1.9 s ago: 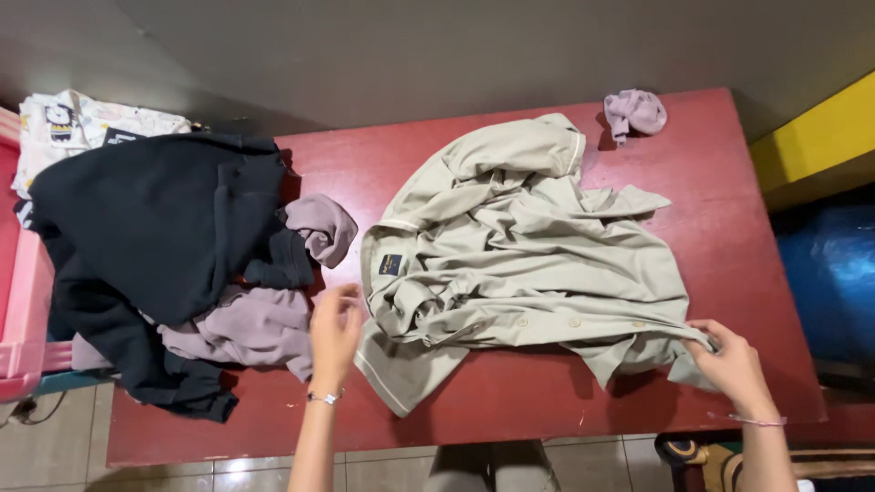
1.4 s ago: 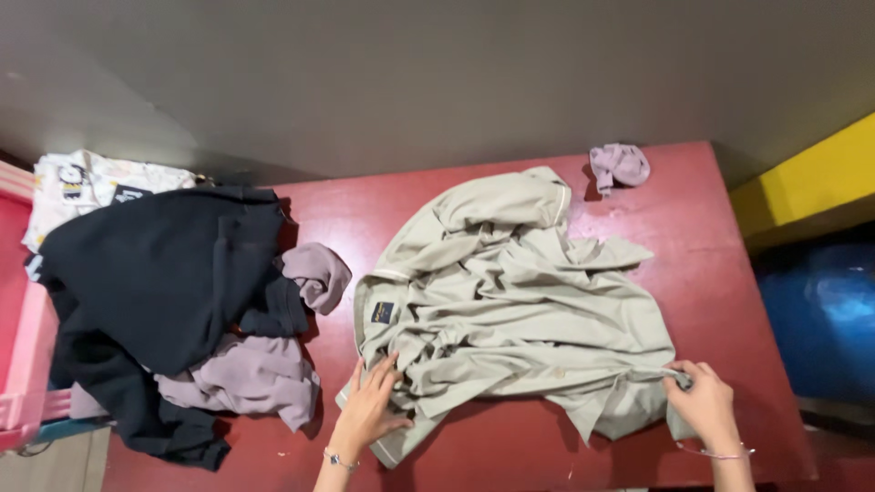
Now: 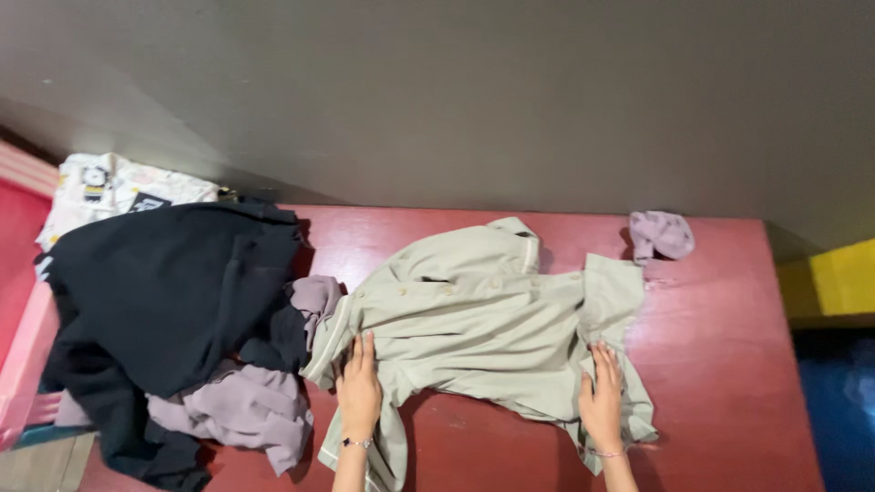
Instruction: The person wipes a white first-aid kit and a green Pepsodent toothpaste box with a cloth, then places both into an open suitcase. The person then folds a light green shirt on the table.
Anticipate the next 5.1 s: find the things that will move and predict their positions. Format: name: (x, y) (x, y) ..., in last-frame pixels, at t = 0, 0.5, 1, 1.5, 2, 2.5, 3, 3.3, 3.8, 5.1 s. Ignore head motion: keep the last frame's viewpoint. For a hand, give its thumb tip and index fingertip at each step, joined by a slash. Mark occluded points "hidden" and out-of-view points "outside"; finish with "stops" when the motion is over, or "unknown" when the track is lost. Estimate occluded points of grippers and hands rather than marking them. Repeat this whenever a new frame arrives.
light green button-up shirt: (481, 332) (463, 323) (484, 316) (487, 313) (491, 304) (494, 340) (497, 360) (504, 361) (505, 371) (498, 371)
left hand: (370, 366)/(368, 332) (360, 368)/(355, 329) (359, 355)/(357, 319) (381, 367)/(372, 353) (361, 363)/(372, 350) (372, 397)/(386, 391) (386, 431)/(383, 425) (401, 367)/(389, 338) (392, 397)/(377, 371) (460, 462)/(451, 456)
right hand: (586, 373)/(595, 345) (616, 337)/(616, 327) (684, 344)/(705, 342) (608, 375)/(618, 377) (688, 354)/(697, 344) (641, 407)/(654, 385) (647, 448)/(665, 428) (603, 397)/(629, 370) (617, 409)/(639, 379) (572, 374)/(547, 341)

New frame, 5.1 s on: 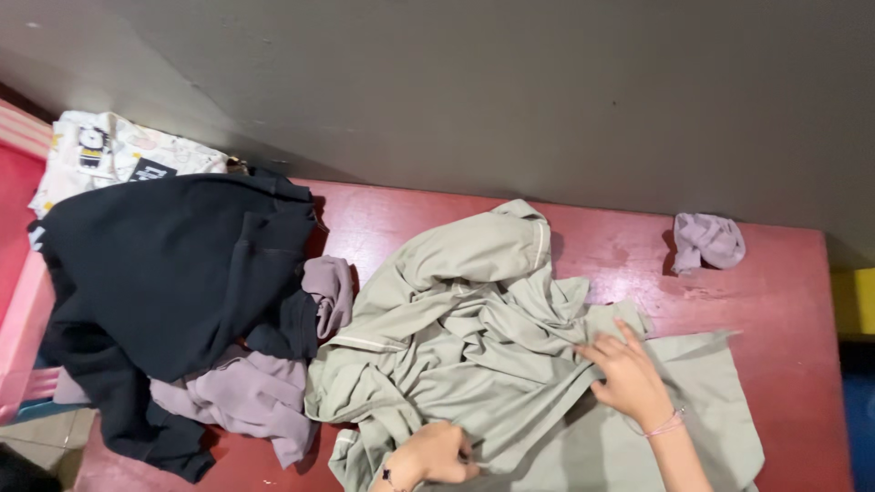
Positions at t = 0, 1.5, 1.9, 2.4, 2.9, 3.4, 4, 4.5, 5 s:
light green button-up shirt: (520, 372) (529, 381) (522, 382) (519, 392) (518, 398) (529, 405) (533, 405) stops
left hand: (476, 467)/(466, 458) (417, 311)/(398, 320) (401, 325)/(382, 302) (416, 385)/(441, 383) (383, 394)/(406, 387) (429, 294)/(396, 278) (394, 311)/(396, 310) (410, 320)/(409, 312) (404, 330)/(403, 321)
right hand: (599, 380)/(573, 343) (615, 323)/(621, 292) (609, 330)/(611, 292) (560, 329)/(563, 294) (670, 419)/(675, 401) (613, 353)/(632, 337) (719, 410)/(750, 357) (693, 389)/(695, 385) (672, 391)/(690, 371)

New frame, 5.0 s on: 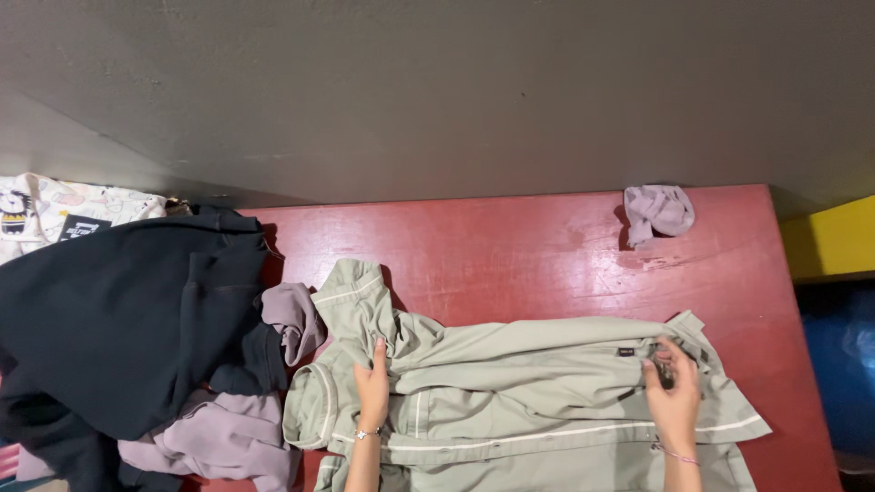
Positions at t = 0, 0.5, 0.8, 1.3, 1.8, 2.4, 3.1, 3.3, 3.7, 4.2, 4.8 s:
light green button-up shirt: (520, 405) (520, 403) (521, 404) (520, 402) (514, 402) (516, 396) (513, 330) (523, 334) (526, 344) (531, 347) (540, 349)
left hand: (379, 344)/(378, 334) (377, 353)/(361, 333) (386, 352)/(371, 334) (355, 314)/(338, 298) (350, 334)/(341, 301) (285, 280)/(268, 284) (317, 230)/(269, 202) (353, 281)/(320, 243) (330, 322)/(326, 318) (304, 328)/(301, 314) (344, 347)/(331, 337)
right hand: (647, 364)/(661, 342) (640, 354)/(651, 344) (644, 353)/(651, 345) (640, 355)/(647, 347) (638, 353)/(641, 348) (712, 317)/(723, 324) (704, 254)/(741, 238) (605, 290)/(644, 241) (631, 322)/(656, 296) (640, 327)/(667, 304) (674, 353)/(704, 330)

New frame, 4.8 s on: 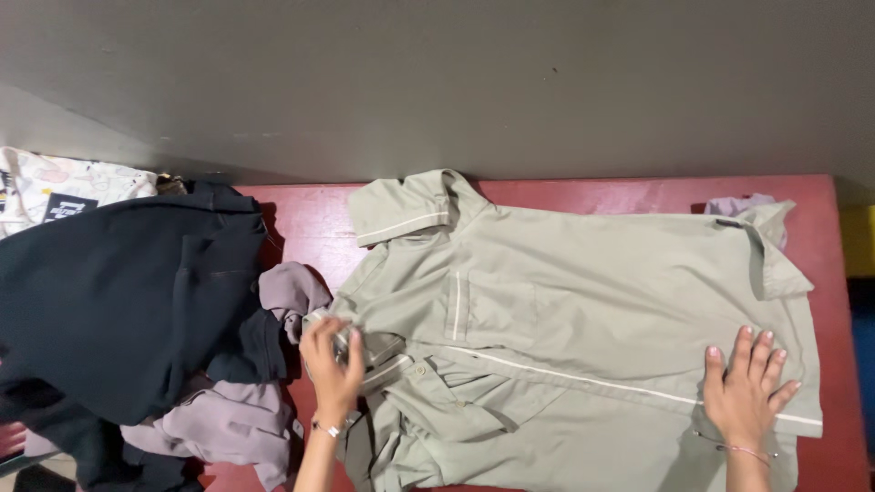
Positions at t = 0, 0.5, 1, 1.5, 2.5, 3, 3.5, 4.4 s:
light green button-up shirt: (563, 344) (560, 343) (557, 341) (553, 340) (540, 361) (534, 364) (539, 373) (545, 374)
left hand: (356, 334)/(343, 324) (331, 347)/(320, 346) (385, 422)/(372, 414) (368, 426)/(352, 428) (364, 460)/(351, 459) (406, 424)/(378, 389) (417, 435)/(388, 404) (441, 444)/(405, 412)
right hand: (712, 353)/(748, 330) (705, 381)/(741, 353) (696, 451)/(714, 431) (690, 490)/outside outside (628, 486)/(661, 457) (623, 441)/(654, 422) (650, 373)/(666, 338)

